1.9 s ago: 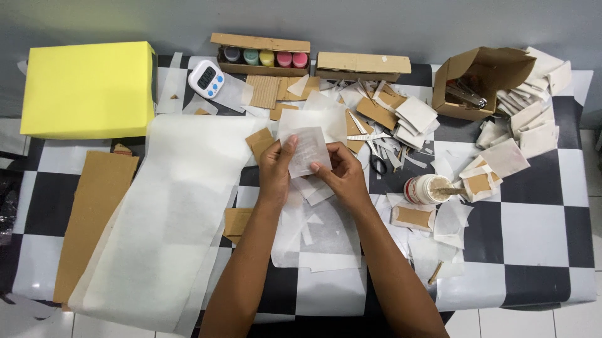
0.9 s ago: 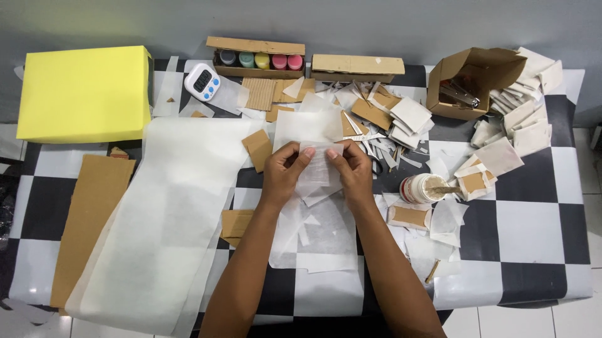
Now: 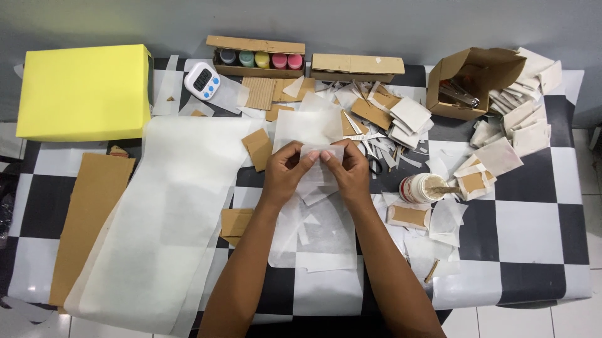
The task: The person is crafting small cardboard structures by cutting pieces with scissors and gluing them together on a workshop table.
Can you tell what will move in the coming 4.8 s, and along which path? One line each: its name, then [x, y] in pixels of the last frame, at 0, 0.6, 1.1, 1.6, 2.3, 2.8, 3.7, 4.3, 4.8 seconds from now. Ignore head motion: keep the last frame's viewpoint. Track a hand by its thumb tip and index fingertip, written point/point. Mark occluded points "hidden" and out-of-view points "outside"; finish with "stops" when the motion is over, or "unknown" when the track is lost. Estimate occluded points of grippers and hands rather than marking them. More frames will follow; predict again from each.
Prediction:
small cardboard piece covered in white tissue paper: [321, 164] [325, 158] [319, 144] [317, 136] [317, 136] [317, 141] [319, 149] [319, 156] [314, 162]
right hand: [323, 153]/[327, 154] [328, 148]/[332, 147] [319, 155]/[326, 152] [320, 154]/[329, 140] [321, 154]/[330, 136] [320, 156]/[325, 148] [324, 149]/[328, 152] [322, 155]/[327, 159] [316, 160]/[321, 161]

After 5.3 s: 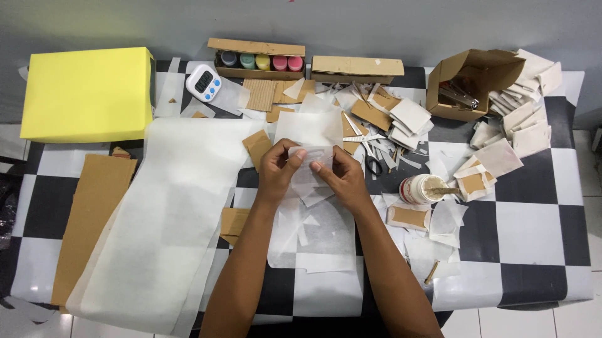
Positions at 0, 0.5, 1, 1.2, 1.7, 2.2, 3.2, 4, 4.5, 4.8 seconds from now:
small cardboard piece covered in white tissue paper: [310, 165] [310, 165] [311, 163] [309, 161] [315, 153] [321, 147] [318, 145] [288, 129] [277, 128] [276, 130]
black-handled scissors: [366, 142] [366, 142] [366, 142] [366, 142] [366, 142] [366, 142] [366, 142] [366, 142] [361, 144] [357, 151]
left hand: [305, 150]/[303, 157] [305, 150]/[302, 157] [309, 152]/[303, 156] [304, 149]/[298, 153] [315, 153]/[307, 159] [311, 151]/[304, 161] [319, 155]/[310, 160] [299, 142]/[288, 136] [289, 138]/[282, 131] [287, 138]/[280, 128]
right hand: [314, 164]/[319, 165] [315, 163]/[319, 164] [316, 163]/[320, 163] [312, 164]/[319, 164] [315, 159]/[322, 154] [316, 158]/[326, 147] [321, 157]/[327, 154] [375, 171]/[371, 151] [363, 165]/[370, 140] [354, 166]/[370, 147]

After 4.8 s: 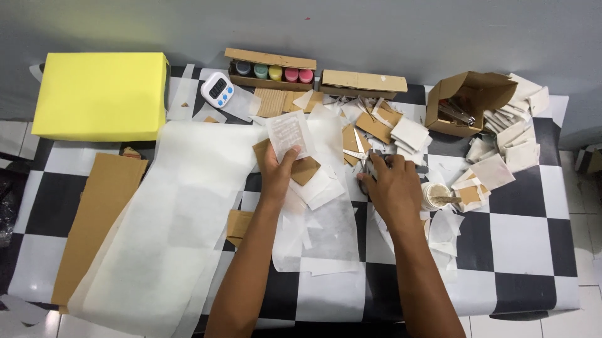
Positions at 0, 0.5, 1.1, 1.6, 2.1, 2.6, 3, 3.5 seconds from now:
black-handled scissors: [364, 160] [364, 168] [353, 172] [319, 163] [317, 163] [318, 164] [318, 164] [318, 159]
left hand: [300, 145]/[293, 135] [295, 141]/[291, 131] [296, 142]/[286, 132] [292, 141]/[282, 134] [297, 144]/[288, 138] [299, 145]/[290, 140] [302, 144]/[294, 140] [308, 149]/[299, 148]
right hand: [361, 174]/[376, 157] [365, 192]/[376, 174] [336, 194]/[352, 157] [314, 188]/[318, 155] stops

